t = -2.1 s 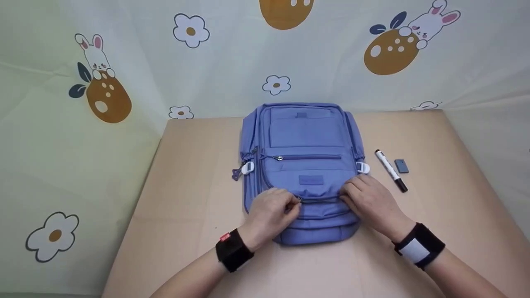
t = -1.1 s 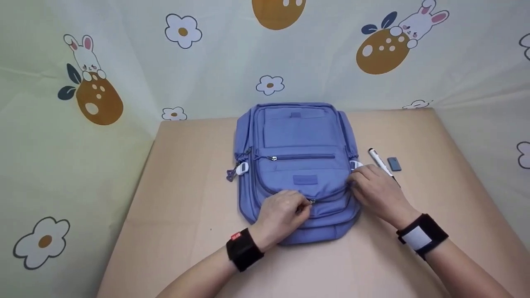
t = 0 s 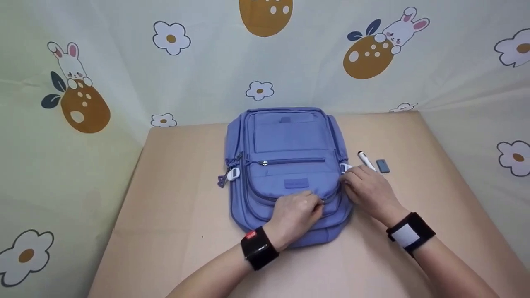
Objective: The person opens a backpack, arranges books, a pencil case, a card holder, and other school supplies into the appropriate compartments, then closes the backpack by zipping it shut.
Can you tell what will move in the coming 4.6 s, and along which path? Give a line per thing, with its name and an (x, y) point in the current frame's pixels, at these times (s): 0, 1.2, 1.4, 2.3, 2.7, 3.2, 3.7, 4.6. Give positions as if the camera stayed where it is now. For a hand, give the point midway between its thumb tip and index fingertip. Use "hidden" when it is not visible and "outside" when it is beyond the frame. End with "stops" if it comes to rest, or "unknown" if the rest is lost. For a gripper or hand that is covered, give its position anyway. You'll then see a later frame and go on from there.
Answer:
left hand: (318, 208) (325, 216) (309, 206) (307, 200) (308, 200) (323, 198) stops
right hand: (339, 184) (339, 180) (340, 181) (343, 187) (336, 199) (336, 199) (337, 198) (345, 183)

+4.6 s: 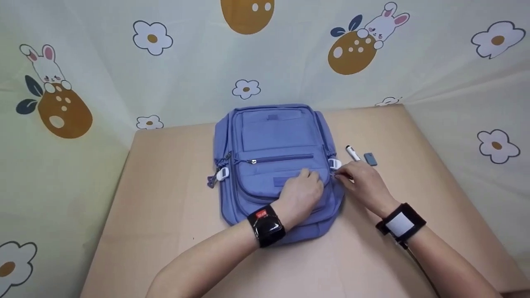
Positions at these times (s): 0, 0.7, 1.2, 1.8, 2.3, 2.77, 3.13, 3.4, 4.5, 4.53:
left hand: (311, 193) (313, 192) (313, 191) (310, 192) (310, 192) (282, 194) (266, 194) (266, 194) (255, 148) (254, 147)
right hand: (334, 178) (329, 158) (325, 149) (329, 170) (321, 188) (323, 188) (324, 187) (324, 186) (336, 150) (339, 148)

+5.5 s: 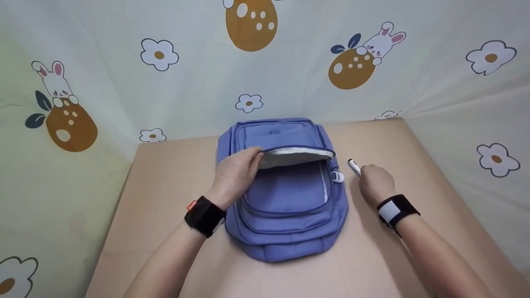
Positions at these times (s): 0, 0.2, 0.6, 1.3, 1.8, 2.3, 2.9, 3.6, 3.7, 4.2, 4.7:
white marker with black cap: (361, 174) (367, 170) (330, 181) (289, 174) stops
small blue eraser: (373, 172) (373, 172) (373, 172) (373, 172) (373, 172) (373, 172) (373, 172) (371, 170) (370, 170) (370, 168) (366, 162)
right hand: (365, 180) (369, 179) (332, 182) (289, 177) (290, 177) (293, 179) (374, 147) (372, 175) (371, 175) (370, 173) (360, 163)

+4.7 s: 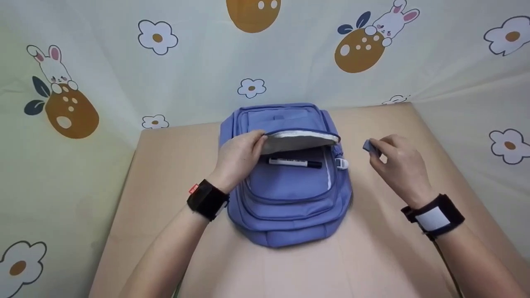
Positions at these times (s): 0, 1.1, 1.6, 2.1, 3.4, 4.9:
small blue eraser: (372, 148) (281, 175) (282, 175) (282, 175) hidden hidden
left hand: (264, 140) (264, 140) (264, 140) (264, 143) (264, 188) (306, 187)
right hand: (366, 149) (280, 178) (288, 165) (322, 143) (326, 188) (337, 161)

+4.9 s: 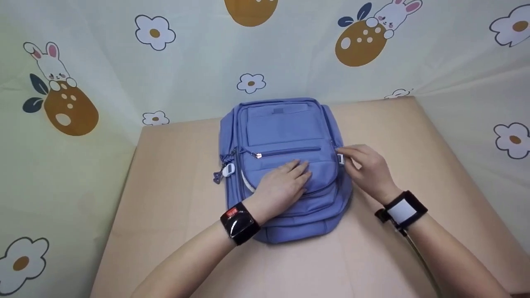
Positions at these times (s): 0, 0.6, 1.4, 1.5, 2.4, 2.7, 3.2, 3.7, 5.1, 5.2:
left hand: (306, 183) (305, 183) (306, 183) (305, 184) (316, 188) (315, 186) (314, 186) (301, 191) (277, 195) (277, 194)
right hand: (337, 156) (329, 144) (336, 153) (338, 158) (340, 166) (340, 168) (340, 187) (339, 187) (311, 205) (313, 204)

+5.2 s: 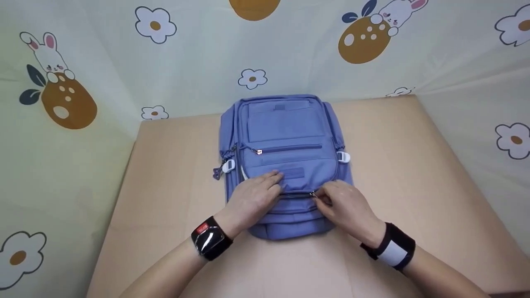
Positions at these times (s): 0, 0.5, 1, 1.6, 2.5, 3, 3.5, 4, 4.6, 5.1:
left hand: (278, 191) (254, 188) (254, 187) (255, 189) (255, 188) (280, 198) (274, 201) (262, 199) (243, 191) (246, 193)
right hand: (313, 202) (316, 200) (299, 204) (279, 203) (321, 189) (322, 189) (321, 189) (321, 189) (320, 189) (280, 193)

